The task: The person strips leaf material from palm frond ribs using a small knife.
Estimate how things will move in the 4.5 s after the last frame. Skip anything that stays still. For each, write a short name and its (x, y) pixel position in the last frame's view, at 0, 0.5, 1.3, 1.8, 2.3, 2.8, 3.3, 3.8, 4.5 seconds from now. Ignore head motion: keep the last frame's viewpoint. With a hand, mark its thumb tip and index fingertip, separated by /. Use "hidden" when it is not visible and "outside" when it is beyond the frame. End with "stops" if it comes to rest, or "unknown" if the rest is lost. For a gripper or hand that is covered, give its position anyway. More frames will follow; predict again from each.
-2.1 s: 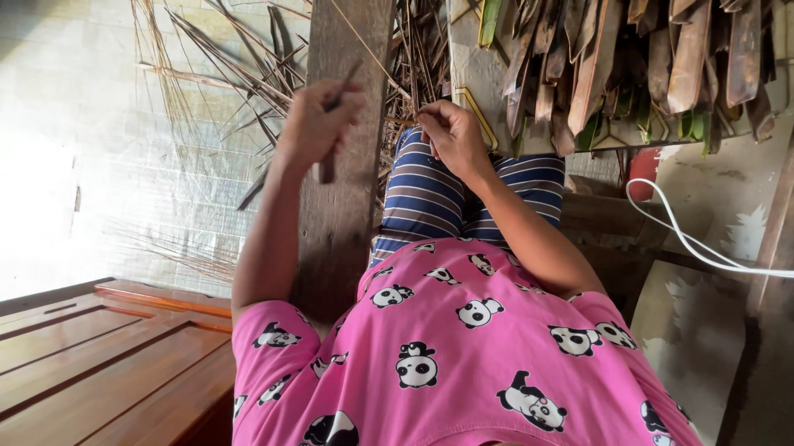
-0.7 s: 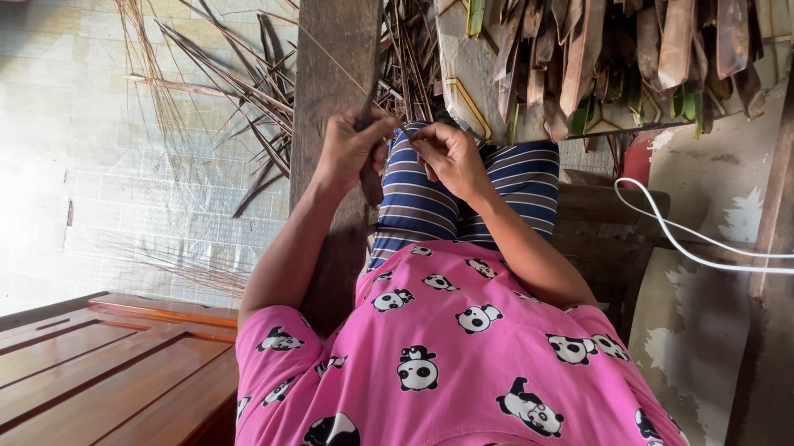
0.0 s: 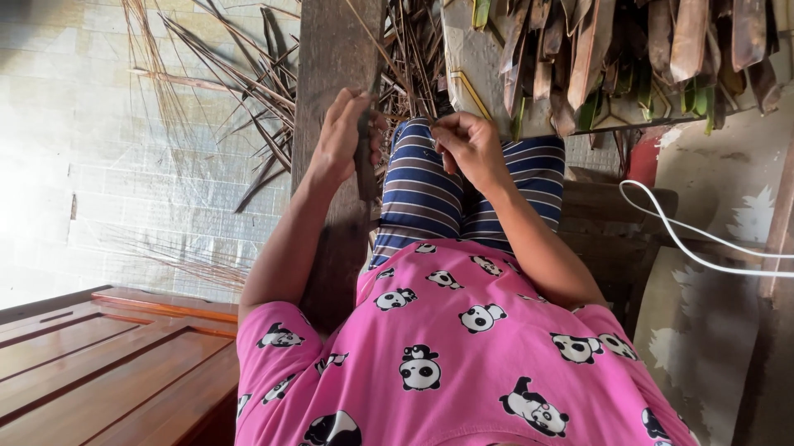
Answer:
small knife with dark handle: (365, 149) (377, 141) (364, 110) (356, 117) (349, 113) (307, 90) (312, 101) (353, 116) (354, 119)
thin brown palm frond rib: (422, 105) (414, 104) (394, 89) (389, 78) (385, 81) (379, 89) (384, 84) (385, 72) (388, 74)
left hand: (363, 91)/(372, 95) (383, 108)/(391, 92) (365, 68)/(378, 57) (365, 75)/(377, 65) (356, 71)/(370, 59) (283, 36)/(286, 13) (295, 46)/(300, 39) (358, 81)/(370, 62) (363, 81)/(373, 64)
right hand: (434, 133)/(432, 132) (416, 113)/(421, 117) (390, 89)/(390, 89) (387, 80)/(386, 88) (383, 86)/(382, 89) (378, 103)/(380, 105) (381, 95)/(381, 96) (386, 82)/(378, 76) (394, 86)/(390, 74)

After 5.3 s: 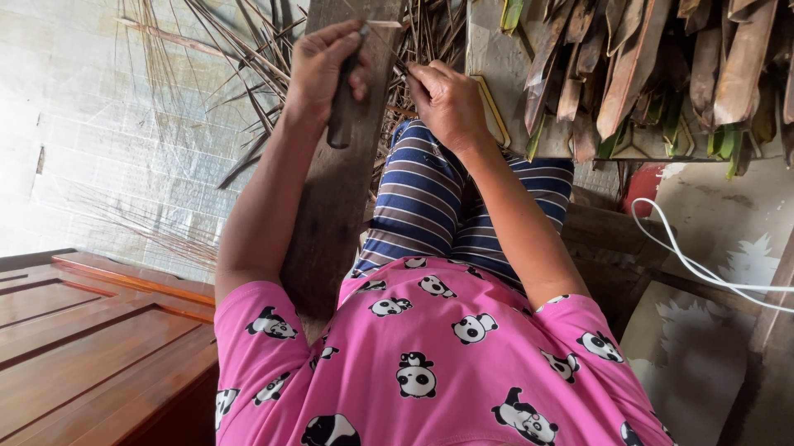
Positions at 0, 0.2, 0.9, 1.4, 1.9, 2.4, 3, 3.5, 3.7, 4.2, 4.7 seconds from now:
small knife with dark handle: (346, 84) (333, 75) (303, 61) (366, 100) (361, 95) (290, 60) (364, 100) (339, 80) (313, 72) (356, 99) (346, 89)
left hand: (353, 36)/(363, 20) (331, 22)/(339, 5) (276, 4)/outside (379, 60)/(390, 50) (368, 52)/(376, 52) (264, 12)/outside (380, 61)/(390, 54) (343, 33)/(355, 29) (302, 11)/(310, 8) (369, 57)/(381, 56) (353, 43)/(359, 39)

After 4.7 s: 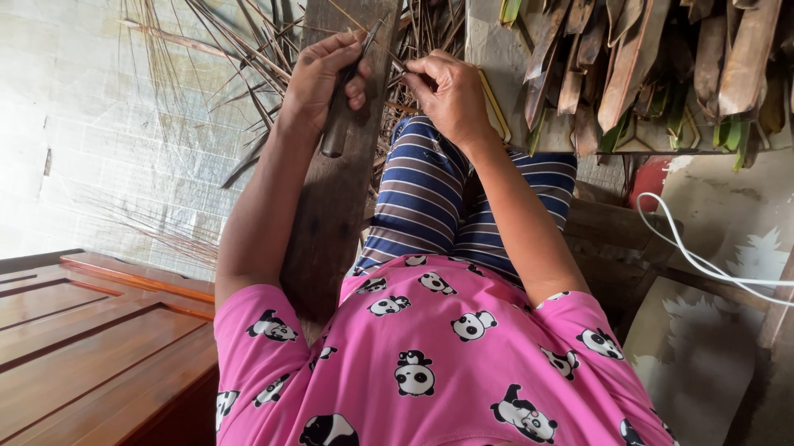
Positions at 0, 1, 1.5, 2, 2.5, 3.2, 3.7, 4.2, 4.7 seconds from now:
small knife with dark handle: (347, 89) (357, 96) (324, 77) (329, 77) (357, 99) (316, 75) (301, 72) (359, 102) (326, 78)
left hand: (354, 44)/(360, 40) (371, 59)/(380, 57) (320, 21)/(325, 14) (324, 19)/outside (373, 60)/(382, 54) (309, 15)/(316, 8) (282, 4)/(294, 19) (376, 61)/(389, 48) (323, 20)/(334, 8)
right hand: (407, 78)/(406, 70) (404, 79)/(402, 75) (401, 82)/(403, 82) (402, 80)/(401, 80) (406, 74)/(404, 82) (403, 83)/(402, 87) (408, 78)/(404, 84) (408, 74)/(408, 85) (406, 79)/(401, 80)

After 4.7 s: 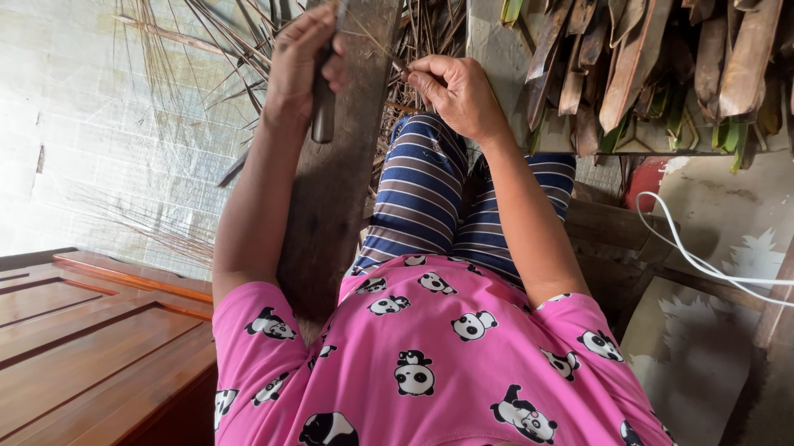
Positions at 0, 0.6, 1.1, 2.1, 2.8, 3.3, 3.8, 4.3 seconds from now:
small knife with dark handle: (326, 77) (351, 92) (364, 102) (297, 62) (358, 97) (314, 73) (345, 90) (339, 86)
left hand: (324, 19)/(336, 7) (364, 39)/(380, 24) (383, 63)/(395, 49) (269, 5)/outside (376, 59)/(390, 47) (301, 10)/(308, 8) (363, 48)/(377, 40) (351, 36)/(364, 34)
right hand: (407, 78)/(402, 80) (416, 67)/(403, 72) (413, 74)/(415, 89) (410, 84)/(407, 90) (415, 74)/(412, 91) (410, 83)/(407, 98) (411, 79)/(409, 87) (408, 81)/(405, 79)

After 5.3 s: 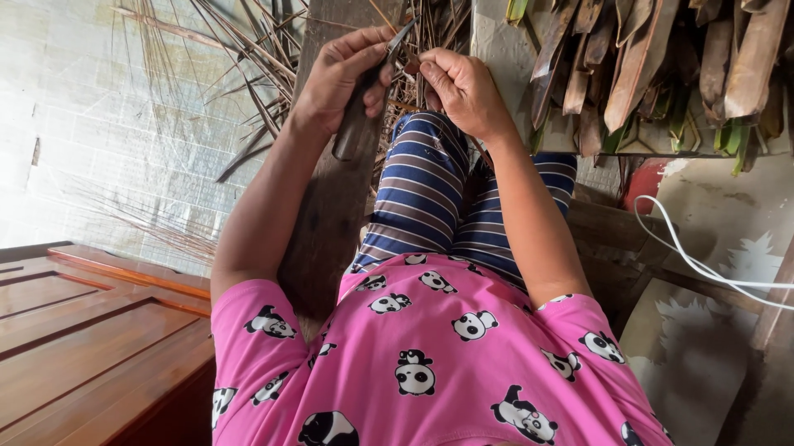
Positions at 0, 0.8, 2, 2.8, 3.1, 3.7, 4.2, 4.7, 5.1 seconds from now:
small knife with dark handle: (366, 92) (347, 80) (352, 88) (343, 76) (355, 86) (379, 102) (373, 99) (302, 74) (366, 107)
left hand: (381, 49)/(395, 35) (353, 30)/(365, 20) (368, 46)/(384, 25) (345, 28)/(358, 5) (362, 38)/(372, 34) (395, 63)/(403, 61) (387, 57)/(399, 55) (282, 9)/outside (388, 69)/(399, 59)
right hand: (421, 71)/(410, 70) (412, 81)/(405, 67) (415, 77)/(413, 73) (409, 83)/(403, 75) (413, 79)/(406, 71) (418, 73)/(413, 77) (414, 76)/(411, 82) (414, 83)/(411, 90) (419, 78)/(414, 83)

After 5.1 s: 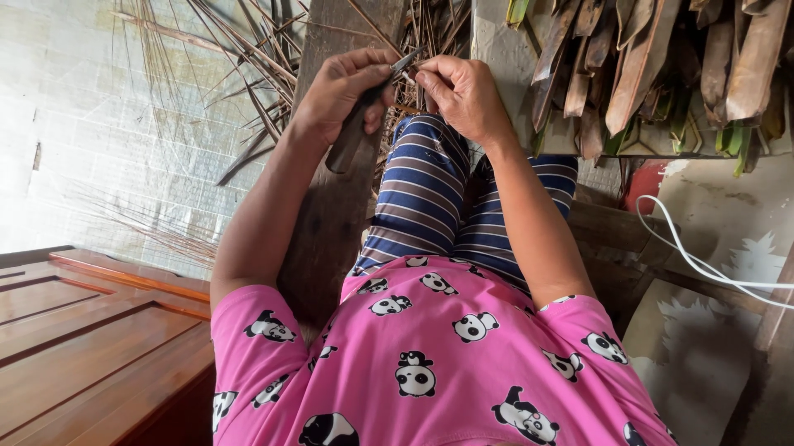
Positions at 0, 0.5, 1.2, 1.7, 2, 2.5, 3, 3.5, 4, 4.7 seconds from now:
small knife with dark handle: (365, 109) (326, 79) (388, 114) (375, 105) (331, 78) (309, 74) (360, 97) (374, 109) (296, 72) (373, 111)
left hand: (387, 70)/(397, 61) (310, 18)/outside (399, 74)/(407, 57) (386, 64)/(395, 58) (329, 34)/(337, 19) (296, 18)/outside (369, 52)/(379, 27) (390, 69)/(400, 64) (274, 10)/outside (389, 71)/(399, 64)
right hand: (418, 79)/(413, 85) (418, 82)/(412, 82) (422, 76)/(417, 73) (415, 78)/(411, 66) (412, 83)/(408, 72) (409, 85)/(405, 74) (417, 75)/(414, 69) (415, 79)/(409, 72) (412, 88)/(406, 81) (412, 84)/(412, 68)

